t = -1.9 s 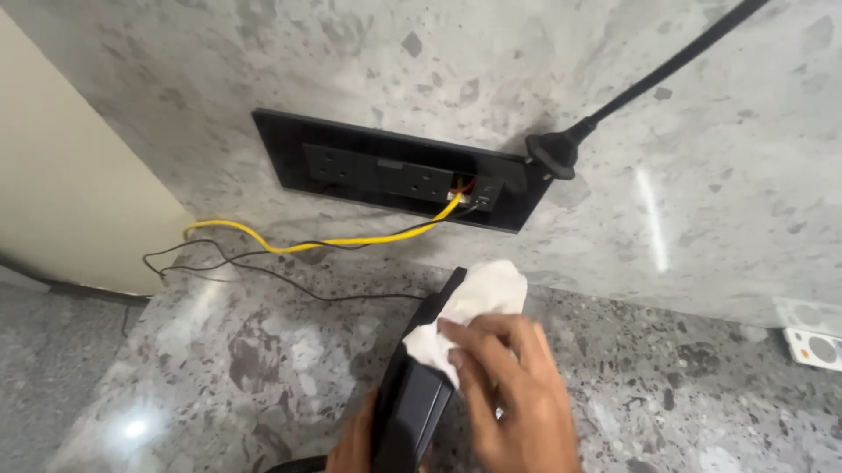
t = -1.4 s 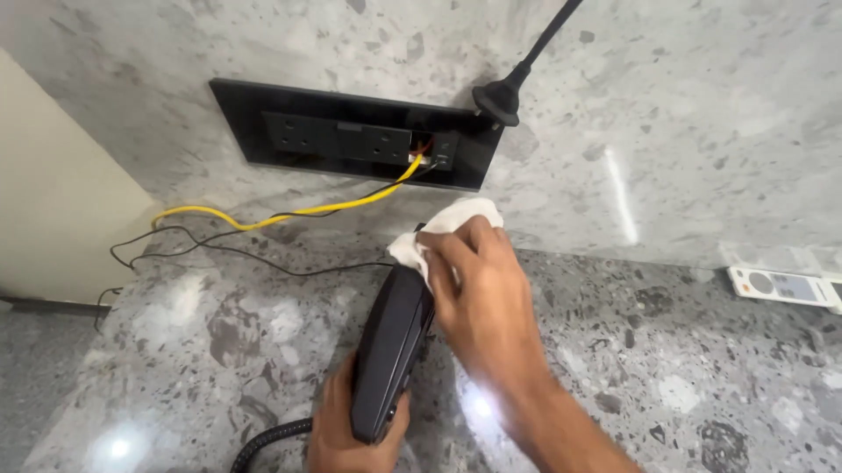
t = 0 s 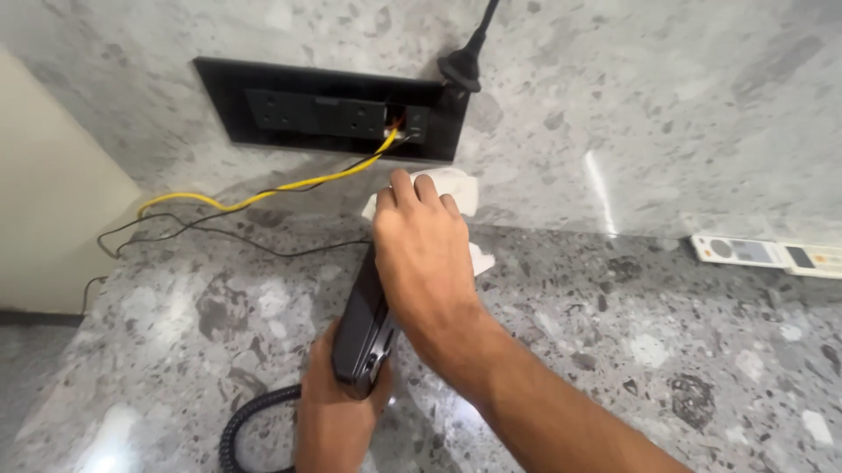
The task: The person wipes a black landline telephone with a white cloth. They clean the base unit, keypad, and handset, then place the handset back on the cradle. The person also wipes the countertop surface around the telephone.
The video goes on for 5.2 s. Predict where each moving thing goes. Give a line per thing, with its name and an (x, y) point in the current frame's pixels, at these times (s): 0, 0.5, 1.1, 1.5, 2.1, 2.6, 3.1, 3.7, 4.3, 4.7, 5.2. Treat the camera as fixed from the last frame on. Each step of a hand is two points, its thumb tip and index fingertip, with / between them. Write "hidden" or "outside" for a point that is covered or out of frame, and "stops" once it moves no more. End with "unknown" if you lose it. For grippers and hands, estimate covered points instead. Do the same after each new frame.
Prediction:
white cloth: (441, 194) (474, 216) (377, 239) (368, 248) (376, 246) (399, 224) (396, 237) (419, 216) (439, 207) (425, 201) (423, 186)
black telephone base: (372, 300) (376, 298) (375, 303) (377, 301) (381, 302) (391, 303) (384, 296) (385, 300) (379, 308) (382, 309) (375, 307)
left hand: (390, 358)/(337, 315) (391, 357)/(336, 309) (393, 359)/(335, 310) (392, 360)/(338, 310) (394, 359)/(342, 309) (398, 362)/(344, 313) (390, 353)/(348, 310) (396, 356)/(347, 315) (400, 361)/(345, 333) (399, 368)/(344, 330) (396, 362)/(339, 326)
right hand: (401, 234)/(395, 210) (406, 242)/(403, 217) (390, 224)/(397, 195) (379, 226)/(387, 217) (392, 253)/(392, 224) (423, 214)/(413, 199) (389, 260)/(389, 240) (413, 243)/(397, 224) (411, 250)/(402, 230) (435, 214)/(422, 195) (418, 235)/(398, 218)

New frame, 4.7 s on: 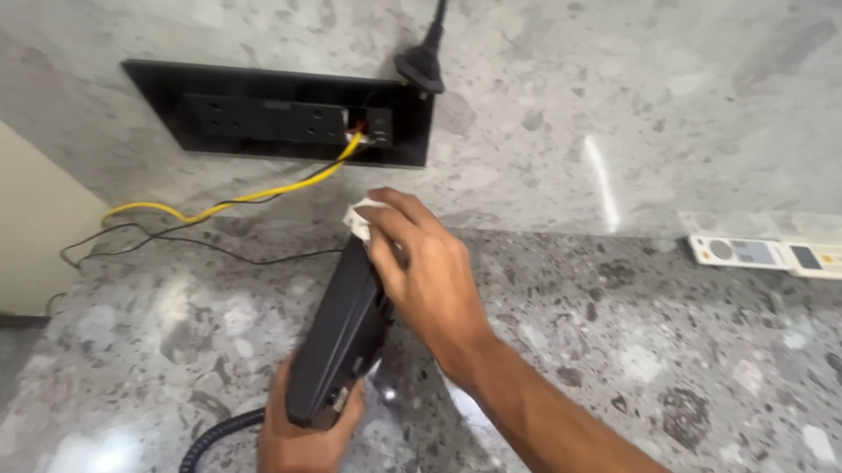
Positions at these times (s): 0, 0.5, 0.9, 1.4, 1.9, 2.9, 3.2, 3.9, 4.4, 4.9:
white cloth: (363, 217) (362, 201) (351, 204) (351, 211) (367, 218) (344, 255) (345, 248) (336, 276) (346, 281) (360, 289)
black telephone base: (342, 322) (332, 321) (342, 313) (331, 313) (340, 310) (340, 313) (342, 309) (348, 308) (358, 308) (381, 309)
black telephone handset: hidden hidden hidden hidden hidden hidden hidden hidden (311, 334) (327, 321)
left hand: (358, 386)/(301, 345) (352, 381)/(292, 343) (350, 377)/(292, 336) (350, 378)/(289, 335) (345, 377)/(291, 328) (354, 380)/(296, 336) (354, 378)/(294, 332) (357, 380)/(305, 339) (356, 385)/(299, 337) (368, 388)/(309, 330)
right hand: (373, 232)/(362, 210) (356, 255)/(334, 236) (353, 238)/(336, 220) (345, 271)/(322, 250) (356, 264)/(343, 242) (317, 323)/(312, 307) (324, 310)/(301, 284) (312, 359)/(287, 327) (332, 363)/(301, 332) (346, 351)/(331, 345)

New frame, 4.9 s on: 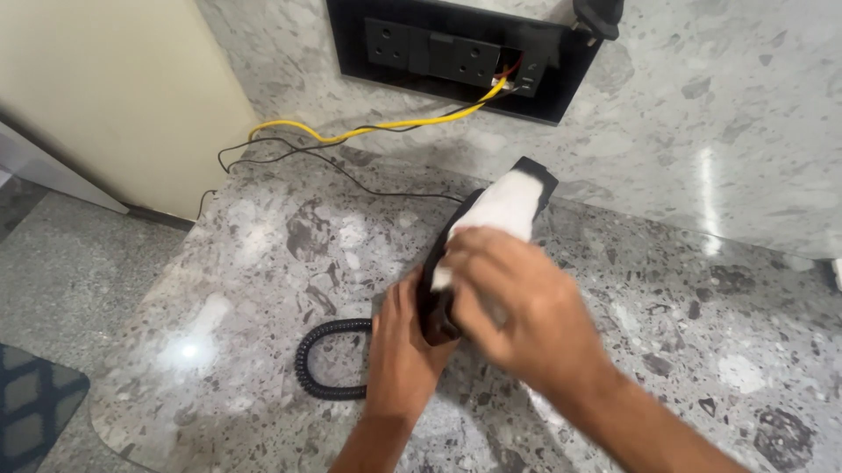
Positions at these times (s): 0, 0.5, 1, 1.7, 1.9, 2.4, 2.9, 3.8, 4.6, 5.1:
white cloth: (495, 221) (509, 247) (554, 316) (595, 340) (597, 340) (576, 362) (618, 278) (616, 264) (612, 241) (566, 203)
black telephone base: (489, 256) (504, 274) (528, 316) (549, 332) (549, 332) (553, 336) (553, 344) (546, 347) (516, 338) (485, 289)
black telephone handset: (437, 256) (443, 265) (473, 280) (511, 295) (514, 295) (519, 309) (515, 318) (525, 319) (489, 309) (470, 258)
left hand: (465, 326)/(419, 261) (447, 351)/(421, 264) (451, 375)/(451, 282) (480, 375)/(501, 310) (492, 374)/(509, 313) (506, 373)/(516, 334) (518, 373)/(517, 351) (546, 335)/(522, 277) (510, 330)/(469, 294) (494, 266)/(451, 234)
right hand: (472, 275)/(457, 268) (477, 323)/(463, 300) (528, 410)/(512, 374) (577, 420)/(560, 379) (582, 419)/(562, 378) (559, 433)/(536, 405) (587, 342)/(582, 292) (598, 293)/(582, 257) (584, 260)/(567, 236) (538, 213)/(527, 185)

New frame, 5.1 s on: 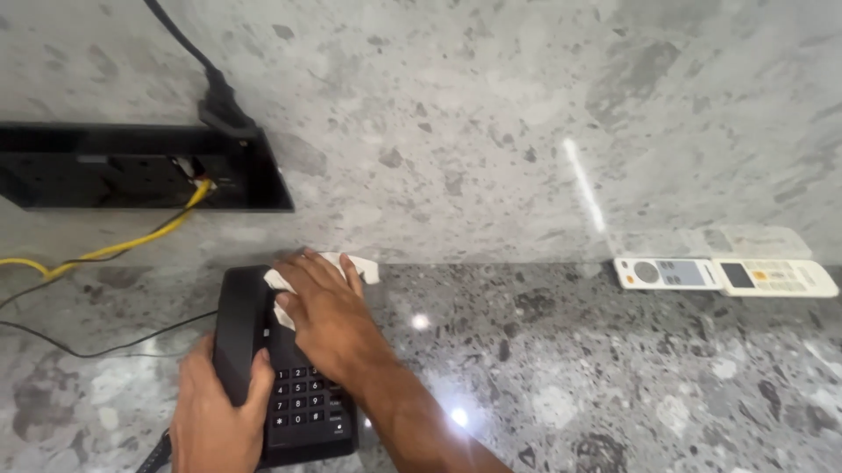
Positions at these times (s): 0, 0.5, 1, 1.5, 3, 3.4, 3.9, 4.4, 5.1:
white cloth: (322, 272) (240, 276) (231, 279) (249, 268) (179, 276) (159, 276) (173, 280) (157, 287) (135, 290)
black telephone base: (300, 365) (227, 386) (239, 380) (236, 363) stops
black telephone handset: (238, 355) (156, 377) (158, 372) (137, 370) (181, 380) (193, 380) (189, 388) (174, 394) (125, 411)
left hand: (267, 356)/(212, 333) (189, 383)/(129, 357) (184, 376)/(120, 349) (172, 371)/(102, 346) (204, 385)/(162, 380) (212, 391)/(177, 381) (203, 397)/(171, 387) (185, 413)/(160, 398) (137, 432)/(117, 412)
right hand: (284, 295)/(278, 263) (193, 310)/(190, 280) (190, 318)/(190, 282) (227, 304)/(214, 267) (137, 356)/(138, 295) (134, 314)/(131, 275) (142, 342)/(132, 286) (108, 350)/(117, 293) (90, 335)/(111, 287)

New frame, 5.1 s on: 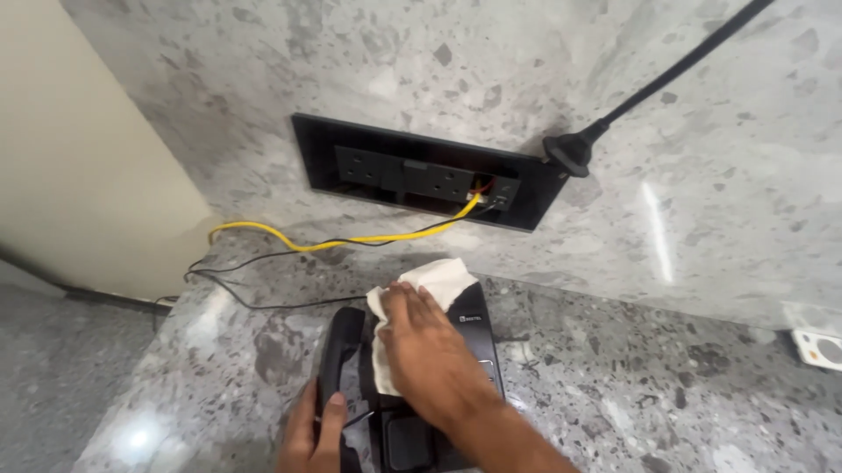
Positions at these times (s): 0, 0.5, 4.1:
white cloth: (418, 297) (418, 304) (577, 430)
right hand: (387, 329)/(395, 290) (415, 362)/(390, 318) outside

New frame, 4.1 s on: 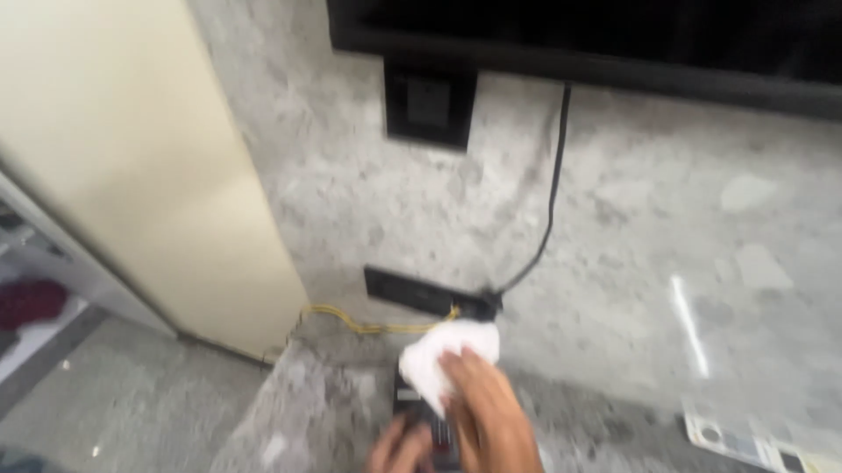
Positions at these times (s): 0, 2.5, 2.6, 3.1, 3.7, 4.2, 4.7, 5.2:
white cloth: (445, 355) (441, 278) (437, 269) (400, 304) (372, 312) (372, 320) (385, 322) (404, 334)
black telephone handset: hidden (422, 299) (408, 304) (388, 307) (371, 304) (369, 298) (377, 303) (385, 306)
right hand: (447, 398)/(446, 363) (431, 326)/(427, 296) (423, 314)/(422, 284) (395, 353)/(392, 320) (366, 352)/(367, 326) (371, 357)/(378, 332) (391, 343)/(399, 318) (418, 340)/(406, 340)

